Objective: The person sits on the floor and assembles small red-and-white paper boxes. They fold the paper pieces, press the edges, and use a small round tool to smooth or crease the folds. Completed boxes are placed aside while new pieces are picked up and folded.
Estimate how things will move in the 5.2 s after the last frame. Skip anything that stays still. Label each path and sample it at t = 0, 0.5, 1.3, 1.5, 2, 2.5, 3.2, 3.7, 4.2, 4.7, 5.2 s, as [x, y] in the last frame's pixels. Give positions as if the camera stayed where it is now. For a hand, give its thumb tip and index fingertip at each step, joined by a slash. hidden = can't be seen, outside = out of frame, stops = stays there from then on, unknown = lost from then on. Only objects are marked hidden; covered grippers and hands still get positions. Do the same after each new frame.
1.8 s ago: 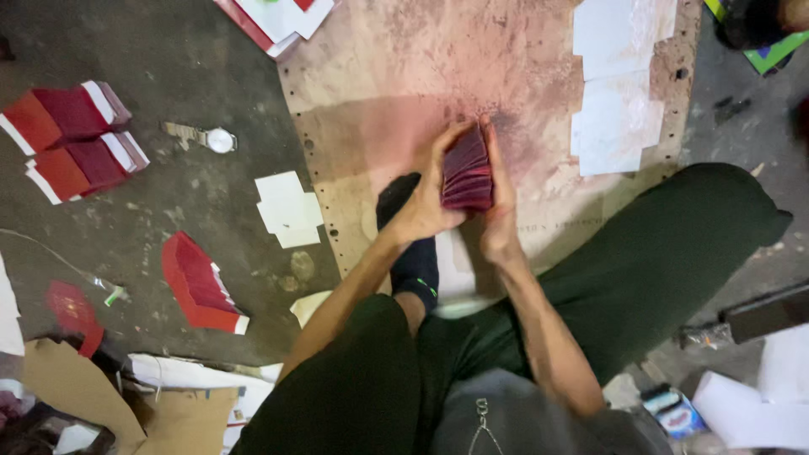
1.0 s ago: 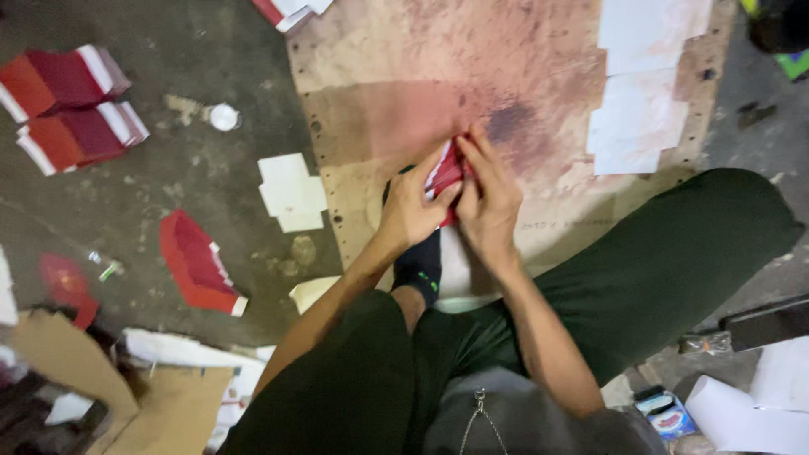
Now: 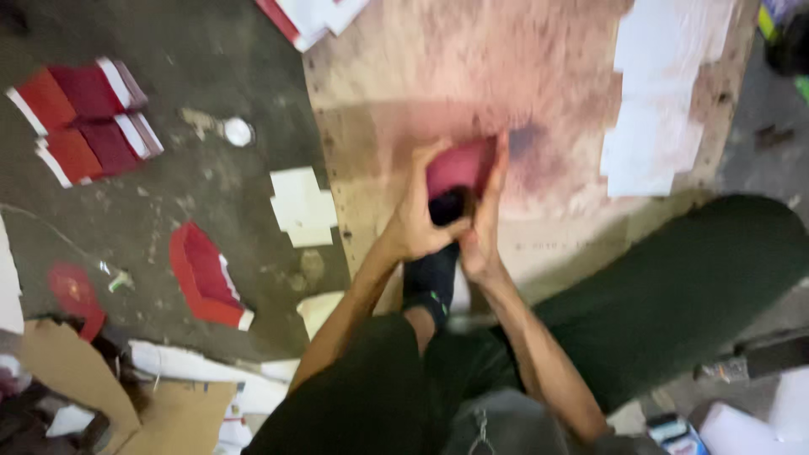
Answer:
stack of narrow red-and-white box blanks: [460, 167] [458, 174] [453, 178] [442, 180] [450, 175] [466, 173] [477, 191] [468, 196] [459, 200] [475, 112] [479, 104]
left hand: [463, 198]/[436, 126] [445, 184]/[429, 154] [430, 170]/[432, 156] [433, 182]/[437, 173] [444, 194]/[439, 172] [437, 184]/[444, 155] [458, 188]/[467, 172] [461, 185]/[470, 172] [459, 183]/[468, 166] [430, 155]/[442, 108] [423, 139]/[446, 107]
right hand: [492, 182]/[533, 109] [466, 195]/[496, 138] [456, 204]/[495, 156] [452, 219]/[459, 179] [465, 202]/[470, 165] [468, 207]/[541, 146] [474, 183]/[485, 157] [479, 177]/[490, 155] [485, 178]/[494, 142] [489, 138]/[554, 89] [524, 97]/[555, 36]

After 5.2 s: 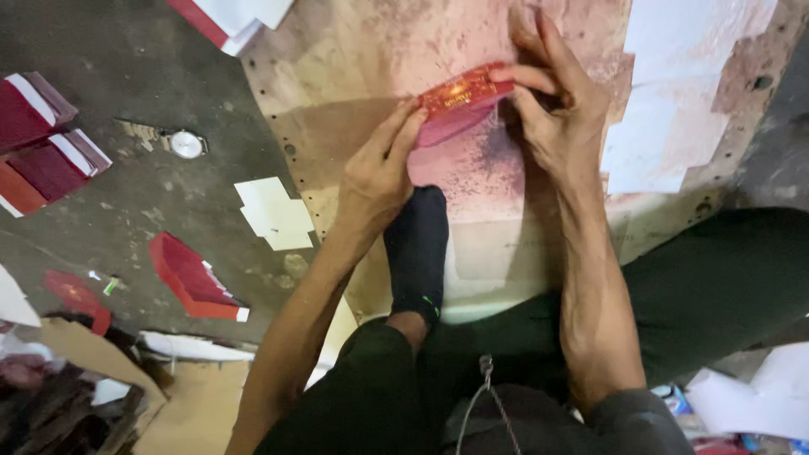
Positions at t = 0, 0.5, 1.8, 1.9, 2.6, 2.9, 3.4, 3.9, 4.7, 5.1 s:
stack of narrow red-and-white box blanks: [460, 101] [570, 45] outside [560, 25] [586, 17] [587, 8] [563, 39] [577, 13] [575, 16] [565, 27]
round black tool with wooden knob: outside outside outside outside outside outside [628, 46] [611, 43] [692, 78] outside
left hand: [399, 144]/[420, 109] [558, 49]/[564, 16] [533, 59]/[567, 13] [523, 61]/[561, 8] [538, 75]/[554, 24] [522, 66]/[554, 10] [557, 83]/outside [547, 57]/outside [546, 72]/outside [541, 74]/outside
right hand: [516, 85]/[549, 14] [538, 92]/[604, 29] [577, 42]/outside [571, 41]/outside outside outside [636, 56]/outside [587, 27]/outside [678, 56]/[717, 13] [583, 15]/outside

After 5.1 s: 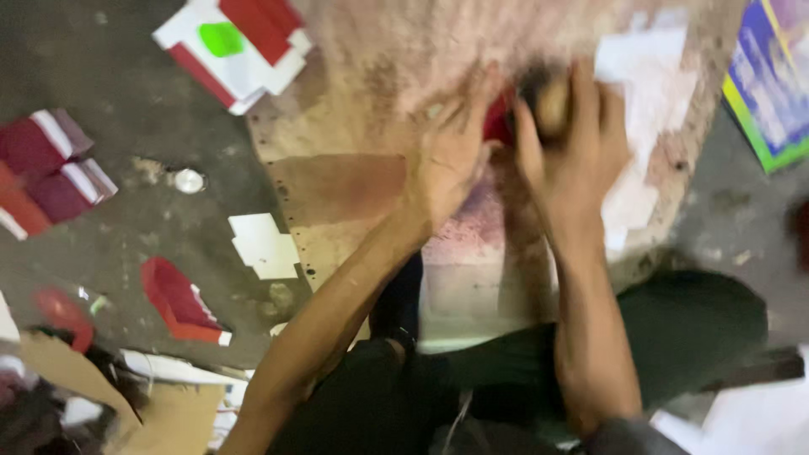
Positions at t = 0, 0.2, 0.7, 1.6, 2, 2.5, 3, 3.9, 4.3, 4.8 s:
stack of narrow red-and-white box blanks: [501, 119] [484, 102] [501, 100] [489, 123] [506, 107] [500, 99] [498, 111] [518, 133] [519, 118] [501, 196]
round black tool with wooden knob: [544, 104] [523, 111] [603, 79] [550, 85] [607, 153] [654, 97] [597, 80] [777, 71] stops
left hand: [486, 152]/[472, 75] [491, 137]/[462, 60] [486, 161]/[459, 85] [492, 164]/[466, 91] [492, 144]/[465, 72] [492, 134]/[455, 61] [496, 148]/[462, 68] [475, 136]/[480, 98] [473, 126]/[488, 96] [501, 202]/[491, 165]
right hand: [509, 118]/[558, 72] [518, 112]/[557, 63] [591, 138]/[620, 101] [535, 118]/[583, 89] [584, 141]/[616, 105] [611, 114]/[667, 66] [548, 82]/[592, 52] [545, 148]/[625, 105] [515, 149]/[600, 83] [524, 204]/[525, 180]

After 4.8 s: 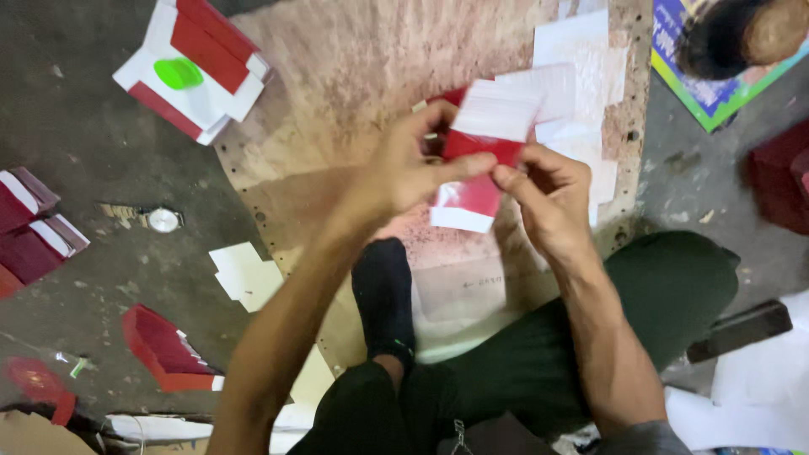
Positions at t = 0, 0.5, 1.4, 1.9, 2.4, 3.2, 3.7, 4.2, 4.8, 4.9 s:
stack of narrow red-and-white box blanks: [480, 154] [693, 111] [396, 178] [38, 147] [56, 134] stops
small bunch of red-and-white box blanks: [550, 95] [518, 92] [481, 144] [53, 112] [82, 96] stops
thin bunch of red-and-white box blanks: hidden hidden [573, 180] [455, 105] [484, 107] [473, 104] hidden hidden hidden hidden
stack of wide red-and-white box blanks: [212, 51] [212, 51] [212, 51] [212, 51] [212, 51] [212, 51] [212, 51] [206, 56] [301, 71] [355, 103]
small bright green block: [178, 73] [178, 73] [178, 73] [178, 73] [178, 73] [178, 73] [178, 73] [178, 73] [177, 93] [161, 95]
left hand: [481, 163]/[468, 132] [482, 109]/[475, 77] [384, 180]/[378, 136] [25, 128]/outside [47, 125]/outside [457, 135]/[475, 82] unknown
right hand: [502, 163]/[501, 142] [715, 133]/[719, 134] [451, 194]/[459, 179] [472, 108]/[451, 59] [480, 120]/[475, 76] [476, 128]/[489, 88] [310, 117]/[306, 94] [183, 46]/outside [293, 70]/[296, 17] [349, 94]/[360, 49]

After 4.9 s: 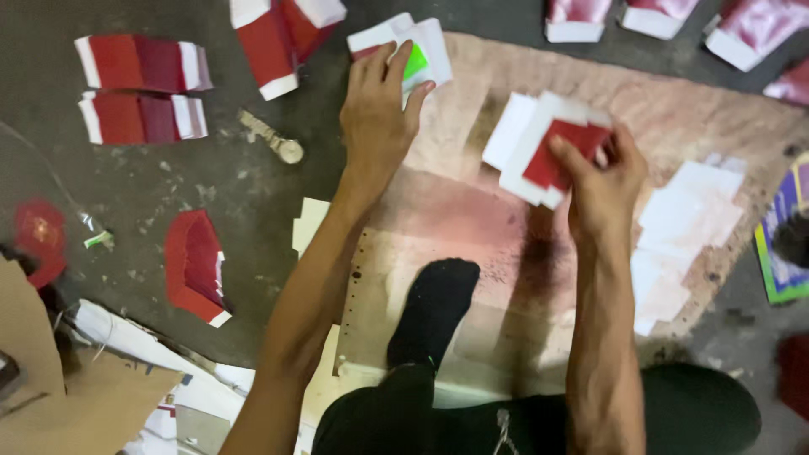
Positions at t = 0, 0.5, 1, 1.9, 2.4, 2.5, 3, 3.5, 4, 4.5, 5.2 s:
stack of wide red-and-white box blanks: [551, 149] [523, 234] [526, 237] [525, 262] [509, 255] [529, 247] [527, 261] [558, 255] [600, 258] [601, 271] [599, 234]
small bright green block: [412, 59] [451, 49] stops
left hand: [430, 92]/[410, 56] [506, 225]/[528, 207] [518, 235]/[527, 208] [523, 255]/[522, 238] [521, 265]/[516, 251] [527, 273]/[522, 249] [520, 266]/[511, 250] [544, 264]/[536, 247] [590, 267]/[595, 247] [577, 289]/[572, 238] [544, 276]/[572, 269]
right hand: [557, 141]/[584, 114] [540, 244]/[576, 221] [519, 235]/[582, 223] [541, 275]/[548, 264] [560, 272]/[569, 266] [554, 270]/[558, 270] [553, 270]/[557, 268] [579, 274]/[594, 274] [608, 272]/[663, 279] [588, 276]/[617, 276] [594, 258]/[645, 245]

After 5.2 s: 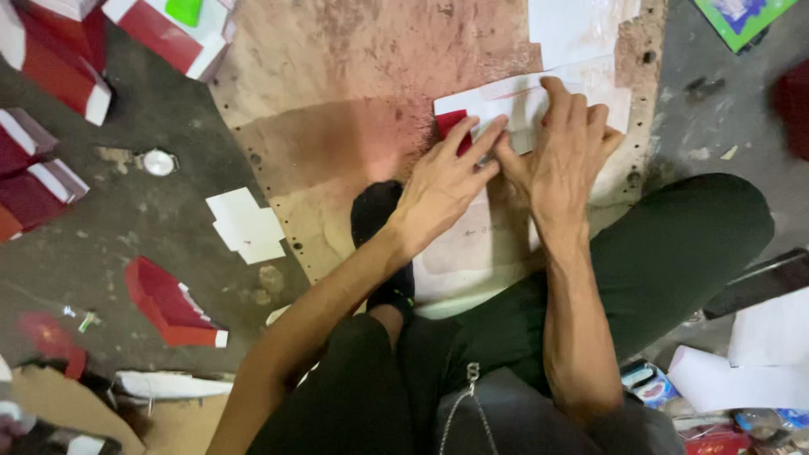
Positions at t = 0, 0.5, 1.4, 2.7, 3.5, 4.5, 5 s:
round black tool with wooden knob: hidden hidden hidden outside [583, 144] [587, 91] [593, 144]
stack of wide red-and-white box blanks: [506, 114] [495, 117] [500, 107] [514, 130] [516, 125] [481, 141] [484, 127]
left hand: [466, 192]/[491, 170] [465, 184]/[491, 160] [488, 159]/[522, 110] [486, 180]/[493, 157] [487, 170]/[470, 93] [463, 204]/[499, 181] [455, 172]/[472, 114]
right hand: [513, 145]/[555, 101] [507, 146]/[557, 98] [538, 127]/[593, 74] outside [560, 145]/[606, 97] [544, 162]/[574, 136] [545, 179]/[571, 141]

